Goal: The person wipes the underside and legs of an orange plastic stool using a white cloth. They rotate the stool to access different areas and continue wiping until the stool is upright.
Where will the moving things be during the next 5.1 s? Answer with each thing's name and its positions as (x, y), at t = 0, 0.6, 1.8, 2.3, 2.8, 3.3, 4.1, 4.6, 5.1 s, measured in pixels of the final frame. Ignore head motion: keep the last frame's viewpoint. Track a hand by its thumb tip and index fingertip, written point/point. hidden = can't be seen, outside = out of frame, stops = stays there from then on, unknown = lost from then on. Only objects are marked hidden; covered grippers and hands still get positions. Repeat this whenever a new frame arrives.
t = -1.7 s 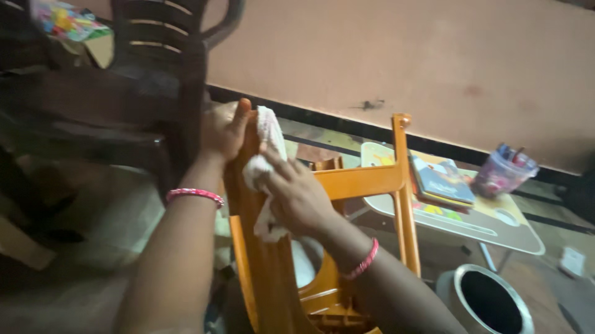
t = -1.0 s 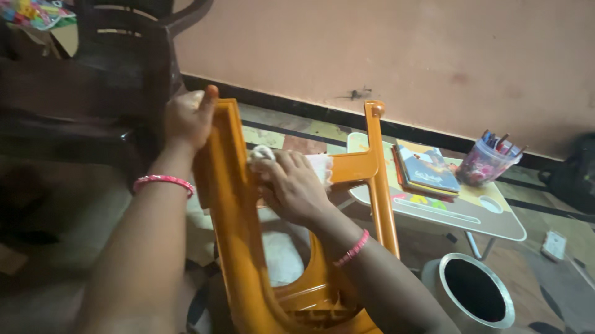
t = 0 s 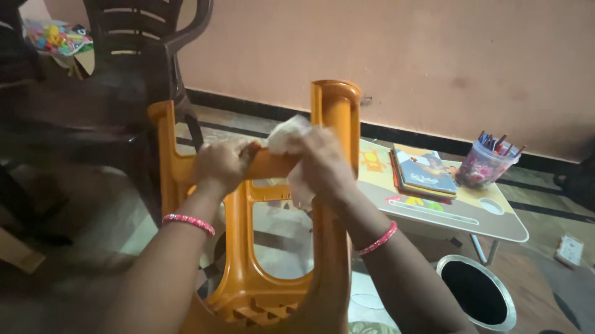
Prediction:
orange plastic stool: (270, 232) (266, 231) (271, 231) (272, 223) (273, 219) (272, 224) (273, 209) (269, 213) (265, 218)
white and pink cloth: (293, 153) (321, 105) (311, 193) (320, 120) (349, 161) (341, 172) (322, 91) (334, 136) (295, 131)
left hand: (260, 140)/(249, 149) (299, 141)/(272, 140) (315, 122)/(293, 100) (325, 144)/(299, 106) (321, 151)/(302, 104) (321, 137)/(308, 102) (330, 142)/(305, 109) (307, 127)/(285, 98) (279, 119)/(260, 90)
right hand: (299, 150)/(295, 138) (319, 122)/(329, 99) (306, 188)/(295, 179) (340, 111)/(327, 103) (343, 164)/(345, 146) (342, 173)/(354, 149) (324, 101)/(323, 81) (333, 148)/(335, 133) (301, 147)/(299, 120)

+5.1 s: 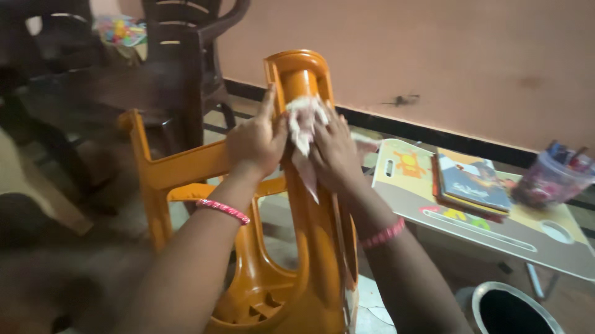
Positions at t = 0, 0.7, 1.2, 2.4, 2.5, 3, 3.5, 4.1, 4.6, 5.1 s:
orange plastic stool: (265, 218) (282, 206) (296, 199) (290, 176) (294, 182) (298, 195) (293, 204) (271, 212) (263, 221) (268, 209)
white and pink cloth: (305, 128) (365, 148) (350, 159) (348, 211) (353, 197) (372, 183) (385, 179) (348, 116) (363, 99) (381, 87)
left hand: (286, 115)/(269, 84) (295, 139)/(269, 92) (293, 140)/(273, 90) (295, 124)/(276, 75) (303, 137)/(282, 87) (310, 147)/(285, 97) (333, 144)/(311, 94) (315, 130)/(296, 94) (323, 140)/(301, 102) (320, 142)/(300, 99)
right hand: (310, 146)/(311, 117) (376, 163)/(371, 146) (355, 166)/(353, 155) (351, 192)/(341, 195) (363, 176)/(347, 186) (371, 179)/(356, 184) (396, 174)/(377, 169) (330, 152)/(326, 113) (356, 104)/(353, 96) (374, 82)/(357, 77)

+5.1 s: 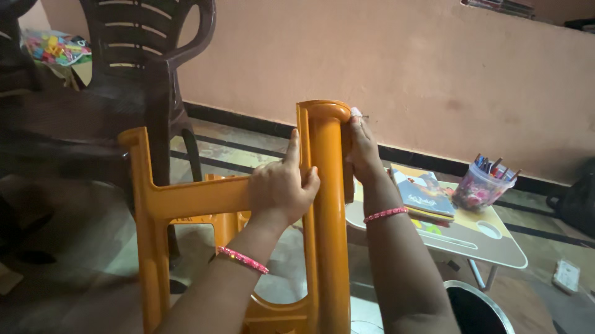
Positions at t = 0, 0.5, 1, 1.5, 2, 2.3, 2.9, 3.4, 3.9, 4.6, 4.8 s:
orange plastic stool: (265, 241) (258, 243) (252, 257) (275, 237) (243, 239) (246, 248) (273, 246) (321, 211) (301, 207) (284, 153) (289, 145)
white and pink cloth: (356, 116) (350, 135) (318, 264) (247, 207) (83, 104) stops
left hand: (313, 172)/(292, 131) (306, 165)/(287, 125) (324, 168)/(301, 127) (318, 180)/(302, 143) (315, 186)/(302, 159) (317, 185)/(306, 137) (328, 170)/(319, 127) (315, 102)/(303, 37) (230, 268)/(204, 214) (240, 95)/(244, 95) (242, 88)/(247, 92)
right hand: (355, 114)/(338, 109) (353, 176)/(345, 159) (325, 322)/(315, 330) (270, 146)/(266, 145) (108, 65)/(96, 17) (312, 184)/(306, 133) (373, 323)/(350, 277) (394, 267)/(376, 259) (401, 193)/(378, 183) (358, 115)/(341, 117) (357, 104)/(341, 106)

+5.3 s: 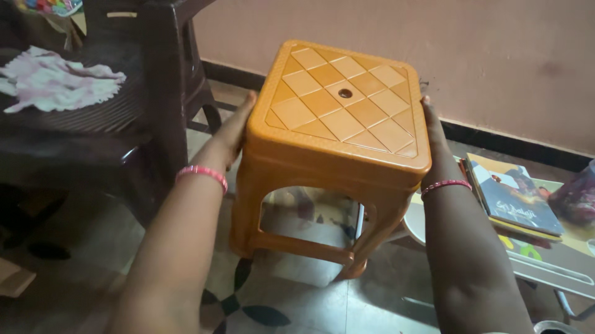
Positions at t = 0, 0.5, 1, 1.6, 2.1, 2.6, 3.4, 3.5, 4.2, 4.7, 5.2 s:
orange plastic stool: (330, 162) (322, 159) (324, 165) (330, 163) (339, 152) (331, 137) (334, 146) (333, 146) (328, 141) (322, 132) (104, 219)
left hand: (252, 95)/(270, 103) (248, 107)/(262, 110) (249, 107)/(262, 111) (269, 203)/(244, 172) (272, 182)/(257, 155) (280, 163)/(259, 139) (290, 166)/(271, 145) (292, 167)/(271, 145) (293, 168)/(271, 145) (291, 178)/(266, 151) (60, 191)/outside
right hand: (426, 97)/(402, 95) (416, 96)/(392, 96) (418, 97)/(392, 98) (367, 207)/(402, 181) (368, 195)/(394, 179) (372, 163)/(400, 146) (378, 163)/(402, 145) (380, 163)/(403, 146) (380, 163)/(406, 145) (376, 162)/(412, 141) (242, 178)/(247, 158)

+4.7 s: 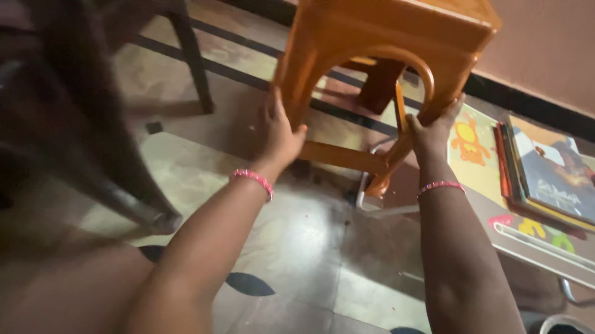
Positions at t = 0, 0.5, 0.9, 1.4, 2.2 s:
dark brown plastic armchair: (65, 79) (65, 79) (39, 36) outside (99, 151)
left hand: (305, 130)/(276, 91) outside outside/(26, 133) outside outside
right hand: (410, 117)/(464, 94) (245, 126)/(252, 99) (144, 116)/(156, 114) (211, 99)/(217, 107) (385, 180)/(370, 169)

